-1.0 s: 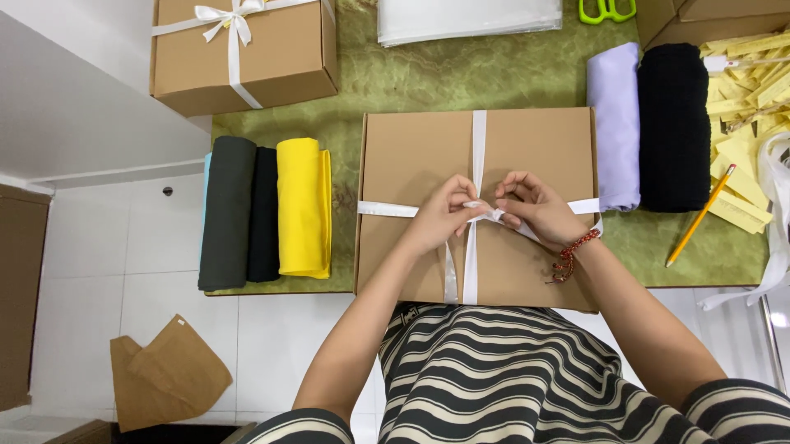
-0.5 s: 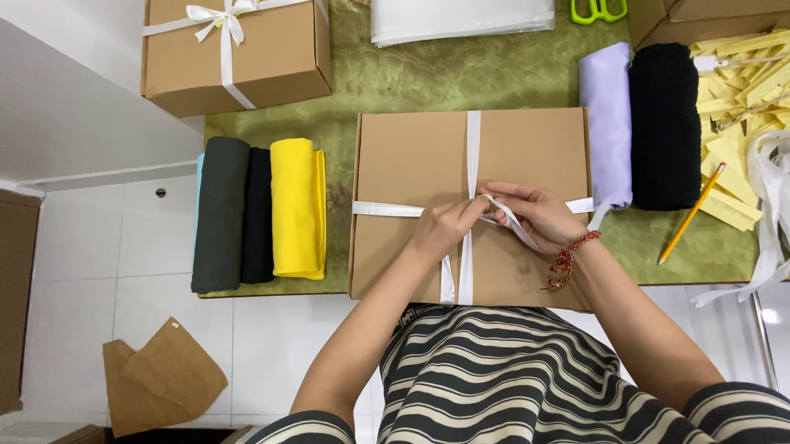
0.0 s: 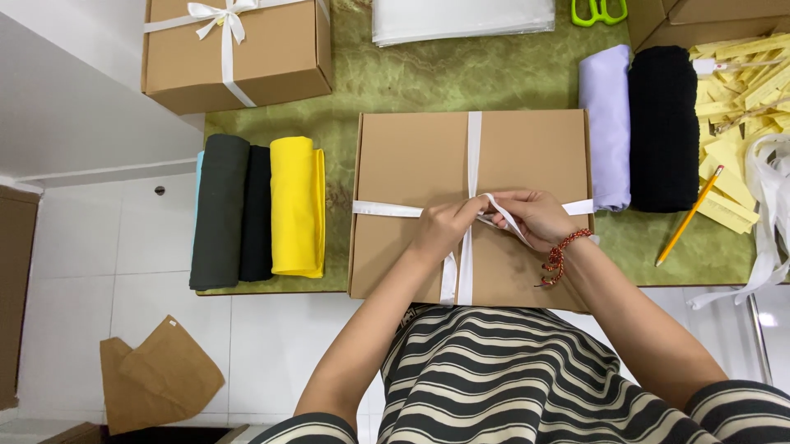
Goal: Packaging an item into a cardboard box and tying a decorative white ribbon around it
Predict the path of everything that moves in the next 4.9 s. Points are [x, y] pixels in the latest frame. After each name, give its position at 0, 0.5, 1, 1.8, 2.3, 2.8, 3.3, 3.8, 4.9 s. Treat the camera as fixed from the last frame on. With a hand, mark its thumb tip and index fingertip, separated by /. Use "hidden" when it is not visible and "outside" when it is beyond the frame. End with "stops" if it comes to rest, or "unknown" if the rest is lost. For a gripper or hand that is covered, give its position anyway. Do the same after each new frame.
left hand: [473, 207]/[483, 205] [461, 202]/[465, 191] [407, 196]/[407, 187] [464, 222]/[460, 214] [440, 198]/[446, 166] [425, 226]/[430, 225] [465, 199]/[466, 192] [491, 191]/[489, 176] [492, 179]/[488, 177]
right hand: [492, 202]/[487, 196] [527, 185]/[523, 184] [542, 202]/[539, 202] [468, 143]/[467, 132] [496, 223]/[504, 208] [535, 211]/[539, 198] [539, 177]/[543, 153] [532, 203]/[551, 151] [546, 172]/[540, 154]

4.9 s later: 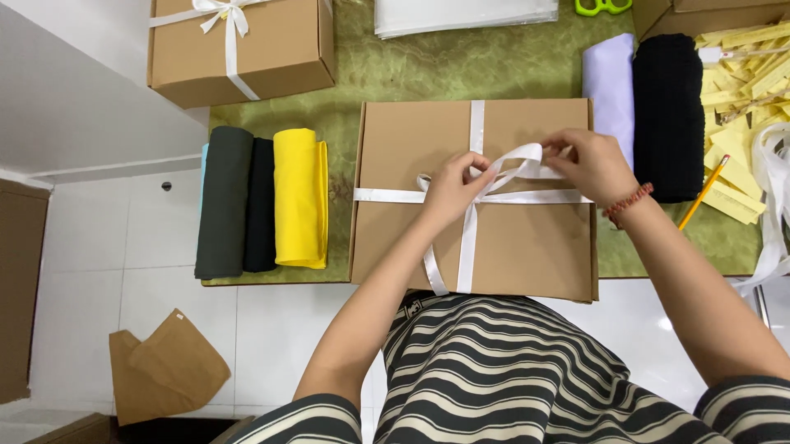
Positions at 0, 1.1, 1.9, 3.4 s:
white satin ribbon: [479, 192] [477, 197] [474, 197] [461, 191]
left hand: [493, 171]/[489, 169] [436, 159]/[426, 149] [425, 190]/[428, 179] [357, 170]/[352, 162]
right hand: [547, 164]/[541, 146] [540, 174]/[551, 166] [552, 181]/[553, 177] [561, 131]/[563, 129]

